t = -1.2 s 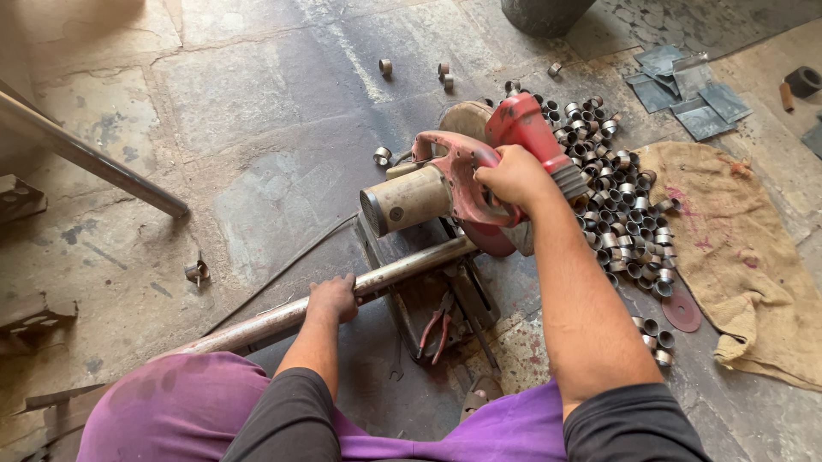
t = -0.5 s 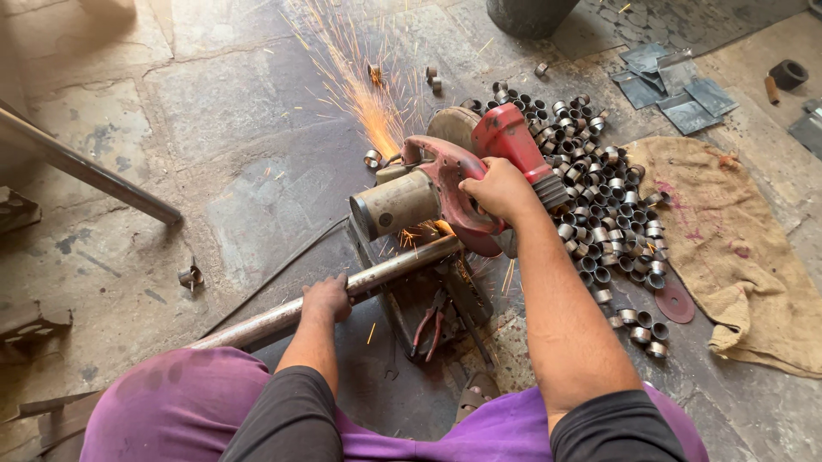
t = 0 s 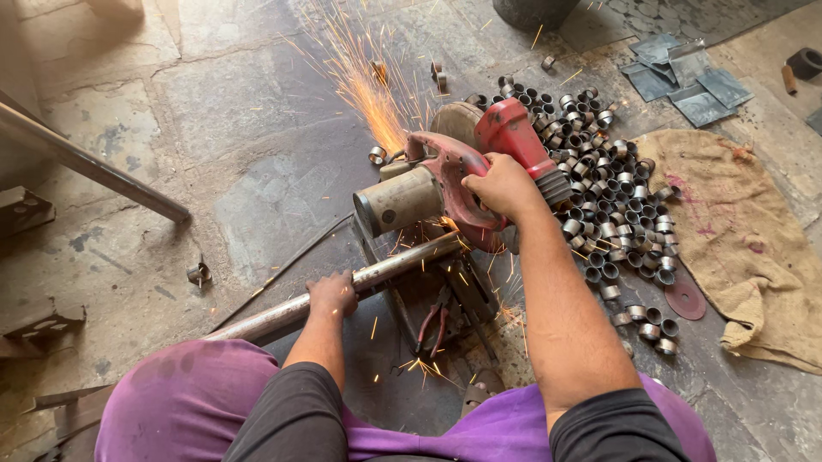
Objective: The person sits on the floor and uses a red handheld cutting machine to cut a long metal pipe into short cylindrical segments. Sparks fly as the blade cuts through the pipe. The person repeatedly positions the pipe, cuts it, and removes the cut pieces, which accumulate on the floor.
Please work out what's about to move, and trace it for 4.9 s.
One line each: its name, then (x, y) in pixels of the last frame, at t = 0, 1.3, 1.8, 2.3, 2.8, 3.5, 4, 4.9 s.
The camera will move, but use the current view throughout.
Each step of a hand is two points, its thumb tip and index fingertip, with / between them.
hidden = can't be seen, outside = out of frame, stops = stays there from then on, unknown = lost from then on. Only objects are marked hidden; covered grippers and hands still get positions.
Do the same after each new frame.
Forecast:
red cut-off saw: (459, 178) (460, 181) (459, 182) (461, 184) (461, 187) (460, 193) (461, 195) (465, 198)
right hand: (466, 183)/(473, 179) (467, 187)/(474, 180) (468, 190)/(475, 181) (469, 195)/(478, 178) (471, 200)/(481, 181) (474, 209)/(483, 190) (475, 212)/(483, 191) (480, 220)/(489, 199)

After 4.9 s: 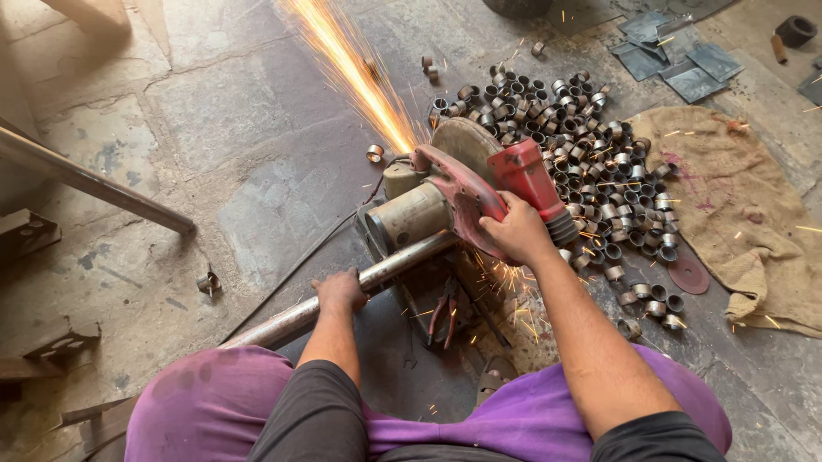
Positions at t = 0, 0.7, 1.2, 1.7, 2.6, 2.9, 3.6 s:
red cut-off saw: (466, 198) (469, 202) (472, 203) (474, 207) (459, 156) (459, 161) (460, 168)
right hand: (482, 220)/(491, 197) (485, 226)/(493, 203) (488, 227)/(495, 204) (491, 235)/(500, 210) (466, 153)/(467, 151) (469, 162)/(470, 159) (471, 172)/(474, 165)

